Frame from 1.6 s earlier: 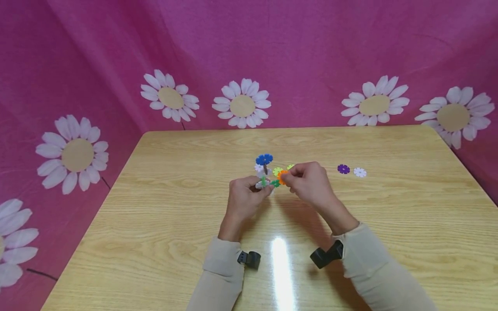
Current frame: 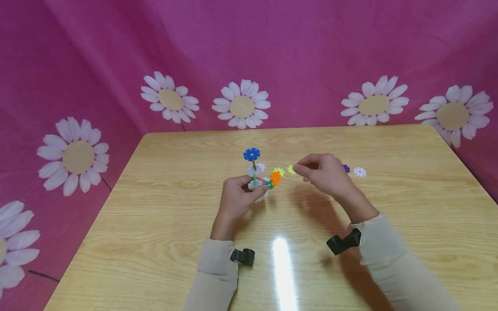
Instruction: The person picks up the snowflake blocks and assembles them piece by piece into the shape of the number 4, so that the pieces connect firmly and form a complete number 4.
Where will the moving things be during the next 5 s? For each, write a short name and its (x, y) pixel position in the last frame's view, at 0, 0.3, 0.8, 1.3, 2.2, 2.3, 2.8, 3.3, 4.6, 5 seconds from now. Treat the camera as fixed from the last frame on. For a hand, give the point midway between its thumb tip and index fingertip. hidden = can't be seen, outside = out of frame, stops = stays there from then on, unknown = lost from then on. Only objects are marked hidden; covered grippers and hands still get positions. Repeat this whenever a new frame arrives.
white snowflake block: hidden (309, 168) (309, 168) (310, 167) (310, 168) (311, 168) (312, 171) (308, 170) (288, 173) (287, 174)
right hand: (295, 168) (306, 164) (310, 163) (311, 164) (311, 170) (312, 170) (313, 171) (310, 170) (290, 173) (287, 175)

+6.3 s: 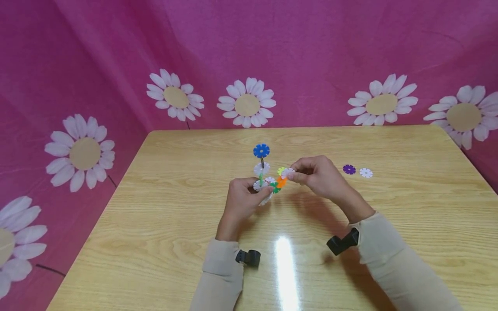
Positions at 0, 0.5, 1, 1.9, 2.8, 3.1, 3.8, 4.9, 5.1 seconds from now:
right hand: (289, 175) (296, 166) (300, 163) (298, 166) (300, 169) (302, 171) (306, 167) (295, 169) (293, 169)

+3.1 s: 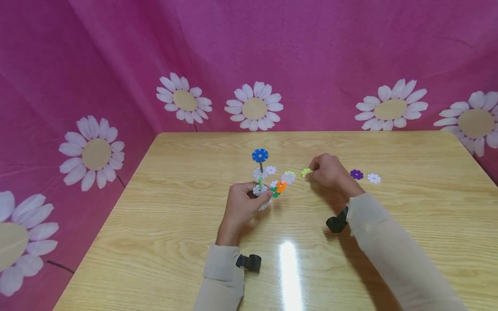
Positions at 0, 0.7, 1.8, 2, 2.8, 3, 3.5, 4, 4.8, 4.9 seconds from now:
multicolored snowflake block assembly: (261, 183) (263, 183) (268, 184) (269, 184) (267, 179) (267, 177) (264, 183) (258, 187) (249, 188) (246, 188)
orange snowflake block: (281, 187) (283, 187) (285, 186) (285, 187) (281, 182) (281, 182) (281, 183) (279, 189) (268, 191) (265, 191)
white snowflake block: (288, 178) (289, 178) (291, 179) (291, 179) (288, 174) (288, 174) (287, 175) (281, 181) (270, 182) (267, 182)
yellow snowflake block: (306, 173) (309, 169) (299, 173) (298, 173) (295, 170) (294, 170) (294, 170) (288, 175) (278, 175) (275, 175)
left hand: (273, 191) (273, 193) (275, 194) (275, 193) (274, 187) (275, 186) (276, 187) (279, 183) (270, 184) (267, 184)
right hand: (309, 174) (313, 170) (302, 173) (300, 173) (299, 170) (298, 170) (296, 171) (291, 176) (289, 170) (290, 170)

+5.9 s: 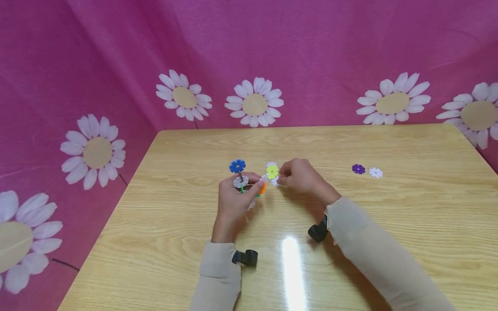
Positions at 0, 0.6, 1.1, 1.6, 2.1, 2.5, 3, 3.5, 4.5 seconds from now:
multicolored snowflake block assembly: (244, 185) (244, 185) (244, 186) (246, 185) (249, 185) (251, 185) (252, 187) (255, 187) (257, 186)
orange snowflake block: (263, 188) (264, 189) (263, 190) (265, 191) (267, 191) (269, 192) (271, 193) (273, 194) (275, 197)
white snowflake block: (265, 179) (265, 179) (264, 180) (267, 180) (270, 181) (272, 183) (274, 184) (277, 184) (279, 186)
yellow snowflake block: (272, 172) (273, 173) (272, 173) (275, 174) (278, 175) (281, 176) (282, 178) (285, 178) (287, 180)
white snowflake block: (275, 181) (277, 181) (278, 184) (288, 178) (295, 167) (291, 167) (290, 169) (290, 169) (296, 171)
left hand: (265, 179) (265, 179) (264, 180) (267, 181) (270, 181) (272, 183) (274, 184) (277, 183) (279, 186)
right hand: (280, 179) (281, 182) (285, 184) (293, 176) (300, 168) (295, 167) (295, 169) (295, 170) (292, 173)

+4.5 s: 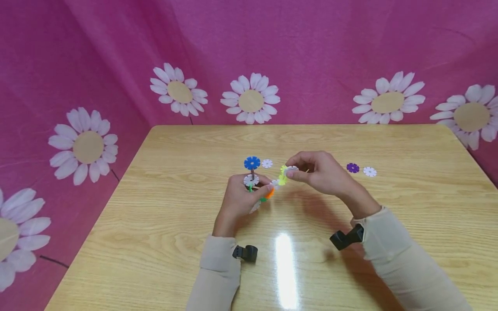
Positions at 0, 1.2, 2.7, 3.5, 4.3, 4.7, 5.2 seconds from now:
multicolored snowflake block assembly: (253, 184) (267, 184) (264, 163) (254, 166) (248, 168) stops
orange snowflake block: (270, 194) (278, 200) (269, 176) (253, 178) (247, 182) stops
white snowflake block: (275, 184) (285, 193) (279, 178) (262, 182) (255, 186) stops
yellow snowflake block: (282, 178) hidden (286, 188) (271, 189) (263, 192) stops
white snowflake block: (292, 169) hidden hidden (280, 193) (272, 198) stops
left hand: (275, 184) (284, 185) (268, 168) (252, 168) (247, 171) stops
right hand: (287, 171) (289, 190) (284, 176) (293, 171) (295, 161) (294, 170) (290, 172)

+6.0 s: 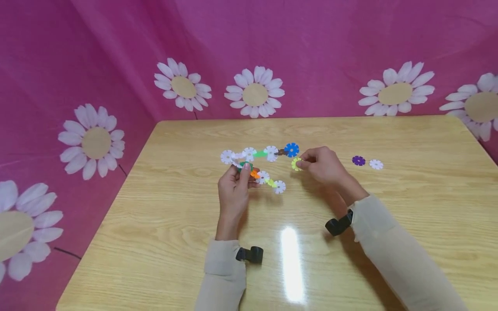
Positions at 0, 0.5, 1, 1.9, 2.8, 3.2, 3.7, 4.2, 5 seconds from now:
multicolored snowflake block assembly: (254, 162) (256, 161) (257, 161) (262, 161) (265, 161) (262, 161) (248, 163) (242, 165) (238, 166)
orange snowflake block: (255, 175) (258, 172) (260, 172) (266, 173) (268, 173) (265, 172) (253, 174) (247, 177) (243, 178)
white snowflake block: (263, 177) (266, 176) (267, 174) (273, 175) (274, 174) (272, 173) (261, 174) (255, 177) (251, 177)
yellow snowflake block: (272, 183) (274, 181) (277, 179) (280, 180) (280, 176) (278, 176) (268, 177) (263, 182) (258, 181)
white snowflake block: (279, 187) (282, 183) (284, 182) (288, 183) (285, 181) (284, 180) (275, 177) (270, 182) (266, 181)
yellow snowflake block: (296, 163) (288, 166) (280, 165) (279, 169) (280, 167) (277, 171) (264, 166) (258, 170) (254, 170)
left hand: (254, 165) (257, 163) (259, 164) (264, 166) (267, 166) (264, 165) (252, 166) (246, 170) (242, 170)
right hand: (299, 165) (292, 167) (285, 166) (283, 170) (284, 171) (280, 171) (290, 160) (286, 156) (278, 158)

